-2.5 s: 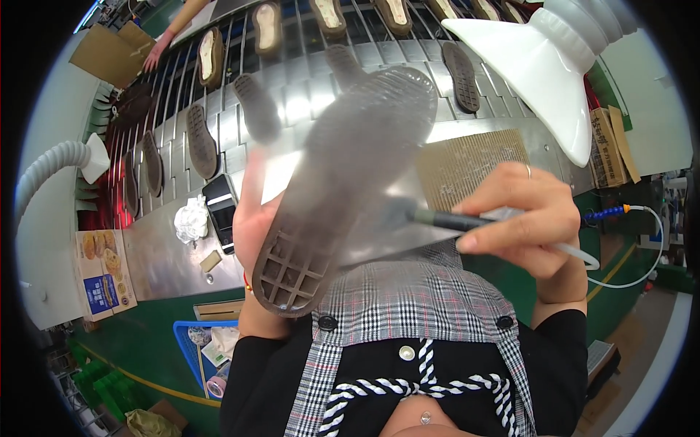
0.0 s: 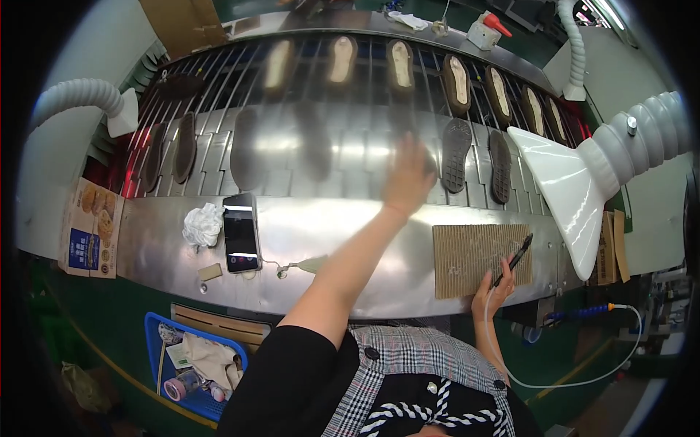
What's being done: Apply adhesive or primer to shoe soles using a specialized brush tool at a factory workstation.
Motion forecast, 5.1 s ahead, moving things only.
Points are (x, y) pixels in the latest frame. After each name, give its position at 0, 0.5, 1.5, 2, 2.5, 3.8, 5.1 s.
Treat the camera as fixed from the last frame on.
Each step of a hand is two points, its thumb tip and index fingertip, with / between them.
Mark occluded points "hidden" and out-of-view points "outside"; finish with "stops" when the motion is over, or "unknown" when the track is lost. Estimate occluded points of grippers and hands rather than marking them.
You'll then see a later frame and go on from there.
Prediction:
black glue brush with tube: (512, 260) (518, 259) (519, 262) (510, 262) (509, 264) (384, 322) (364, 321)
brown rubber shoe sole: (405, 133) (405, 133) (405, 133) (421, 148) (424, 150) (337, 191) (301, 205)
left hand: (431, 176)/(420, 142) (447, 171)/(433, 139) (445, 174)/(428, 141) (426, 178)/(407, 154) (412, 161)/(404, 148) (336, 239)/(352, 191) (274, 203)/(318, 168)
right hand: (489, 274)/(504, 260) (499, 266)/(513, 254) (500, 269)/(516, 259) (487, 274)/(503, 261) (482, 279)/(497, 265) (383, 315)/(386, 298) (372, 357)/(355, 346)

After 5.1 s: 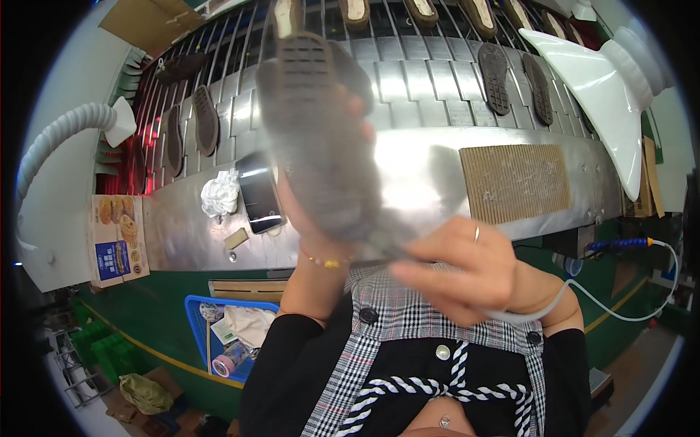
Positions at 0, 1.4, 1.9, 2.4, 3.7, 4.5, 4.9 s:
black glue brush with tube: (410, 258) (479, 213) (501, 230) (470, 209) (425, 270) (430, 291) (453, 280)
brown rubber shoe sole: (319, 140) (373, 171) (371, 180) (350, 173) (289, 132) (354, 155) (375, 170)
left hand: (289, 143)/(332, 97) (291, 157)/(363, 149) (289, 166)/(357, 159) (338, 161)/(380, 151) (265, 149)/(288, 100) (303, 132)/(373, 115) (307, 137)/(391, 128)
right hand: (423, 300)/(403, 288) (506, 250)/(495, 242) (530, 256)/(523, 244) (507, 221)/(487, 203) (431, 288)/(422, 268) (463, 305)/(448, 294) (482, 308)/(474, 301)

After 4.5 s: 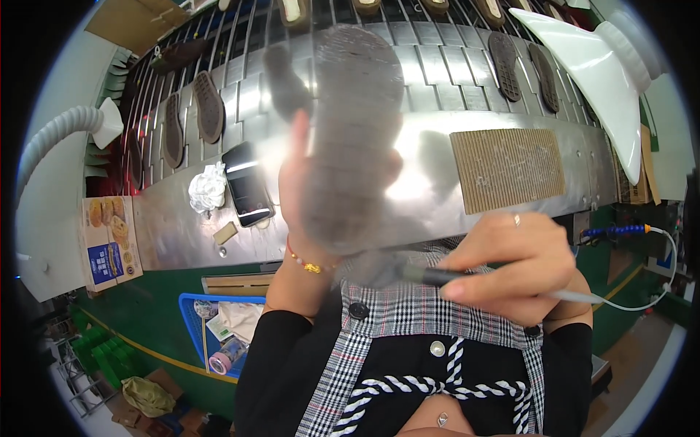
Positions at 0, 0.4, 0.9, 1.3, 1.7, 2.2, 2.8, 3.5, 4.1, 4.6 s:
black glue brush with tube: (435, 276) (459, 264) (485, 226) (499, 228) (437, 216) (420, 204) (440, 212) (437, 205) (440, 215) (427, 244)
brown rubber shoe sole: (350, 142) (375, 156) (386, 165) (384, 169) (348, 136) (328, 127) (339, 126) (362, 117) (333, 113) (315, 110)
left hand: (298, 120)/(369, 101) (302, 125)/(389, 114) (295, 138)/(400, 121) (279, 155)/(373, 147) (272, 139)/(367, 120) (248, 154)/(339, 117) (253, 145)/(351, 114) (269, 151)/(369, 123) (287, 145)/(316, 101) (301, 156)/(302, 109)
right hand: (469, 289)/(455, 279) (488, 292)/(480, 285) (512, 258)/(500, 243) (529, 253)/(522, 234) (466, 220)/(448, 206) (446, 194)/(423, 199) (472, 201)/(449, 204) (457, 205)/(439, 197) (439, 228)/(447, 202) (428, 239)/(435, 208)

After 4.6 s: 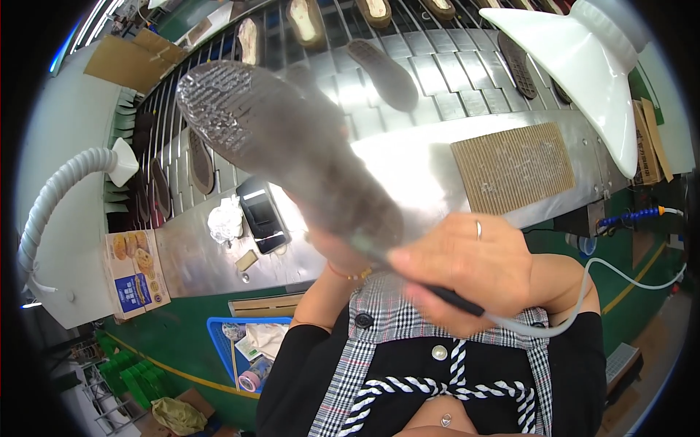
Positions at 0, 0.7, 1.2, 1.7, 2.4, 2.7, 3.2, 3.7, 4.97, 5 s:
black glue brush with tube: (407, 275) (430, 270) (447, 284) (516, 198) (540, 173) (538, 173) (447, 187) (411, 260) (402, 303) (408, 306)
brown rubber shoe sole: (295, 151) (305, 154) (337, 166) (409, 156) (468, 65) stops
brown rubber shoe sole: (384, 74) (384, 74) (384, 74) (384, 74) (398, 74) (402, 88) (364, 149) (318, 155) (324, 175) (327, 175)
left hand: (295, 191)/(294, 142) (270, 176)/(304, 124) (296, 161)/(335, 127) (374, 143)/(406, 135) (388, 71)/(376, 63) (372, 79)/(387, 66) (332, 160)/(367, 127) (302, 188)/(323, 139) (272, 165)/(319, 125) (275, 163)/(324, 125)
right hand: (411, 269)/(411, 241) (439, 281)/(432, 266) (463, 297)/(450, 297) (535, 221)/(531, 206) (552, 188)/(549, 173) (562, 188)/(553, 173) (476, 189)/(462, 165) (419, 275)/(411, 255) (432, 306)/(411, 303) (434, 321)/(414, 322)

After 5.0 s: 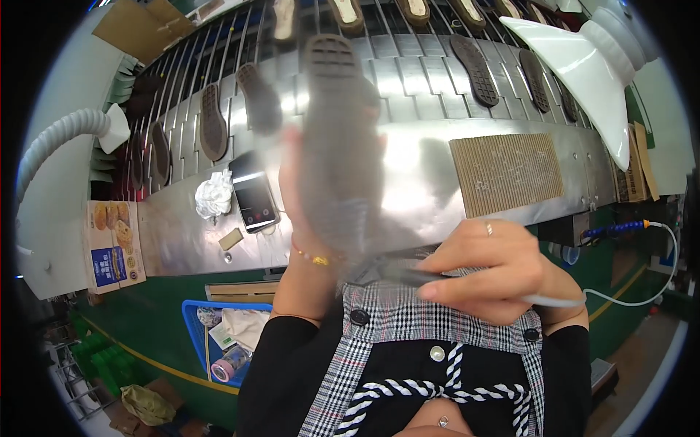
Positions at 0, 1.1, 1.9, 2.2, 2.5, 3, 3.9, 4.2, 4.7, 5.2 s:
black glue brush with tube: (421, 279) (474, 194) (479, 187) (433, 198) (417, 217) (410, 238) (407, 262) (424, 283) (450, 263) (478, 200)
brown rubber shoe sole: (340, 147) (364, 167) (342, 184) (353, 130) (368, 172) (328, 127) (325, 136) (347, 143) (371, 167) (374, 173)
left hand: (289, 129)/(345, 98) (283, 148)/(354, 139) (298, 186)/(337, 148) (329, 146)/(370, 124) (338, 173)/(382, 149) (286, 138)/(327, 92) (282, 129)/(323, 94) (297, 126)/(355, 97) (304, 132)/(386, 121) (284, 146)/(374, 133)
right hand: (446, 296)/(430, 293) (506, 229)/(495, 216) (505, 210)/(491, 187) (443, 217)/(434, 196) (424, 230)/(420, 209) (424, 252)/(417, 228) (440, 287)/(421, 275) (457, 303)/(434, 299) (488, 283)/(475, 277) (508, 255)/(491, 246)

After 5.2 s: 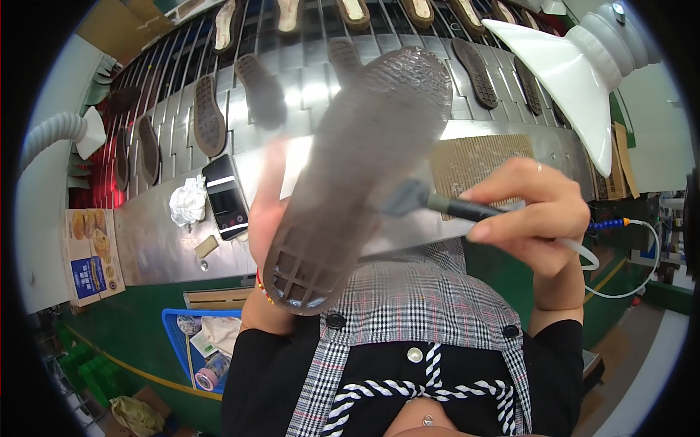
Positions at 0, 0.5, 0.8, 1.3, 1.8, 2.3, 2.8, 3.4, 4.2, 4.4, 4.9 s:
black glue brush with tube: (462, 209) (489, 202) (410, 229) (365, 278) (359, 295) (440, 236) (439, 222) (450, 202) (440, 221) (445, 215) (444, 221)
brown rubber shoe sole: (355, 180) (355, 179) (325, 134) (258, 134) (253, 131) (316, 138) (343, 142) (353, 128) (327, 129) stops
left hand: (266, 154)/(356, 140) (269, 156)/(355, 143) (285, 145)/(329, 113) (227, 167)/(254, 113) (216, 164)/(237, 107) (260, 132)/(318, 99) (297, 129)/(357, 122) (322, 107)/(369, 102) (273, 135)/(335, 100) (278, 141)/(330, 106) (275, 142)/(322, 103)
right hand: (491, 259)/(475, 252) (525, 234)/(515, 208) (415, 247)/(413, 219) (371, 290)/(377, 276) (383, 315)/(386, 306) (464, 249)/(453, 229) (464, 231)/(455, 213) (479, 189)/(469, 185) (462, 212)/(451, 213) (461, 205)/(452, 208) (463, 216)/(452, 217)

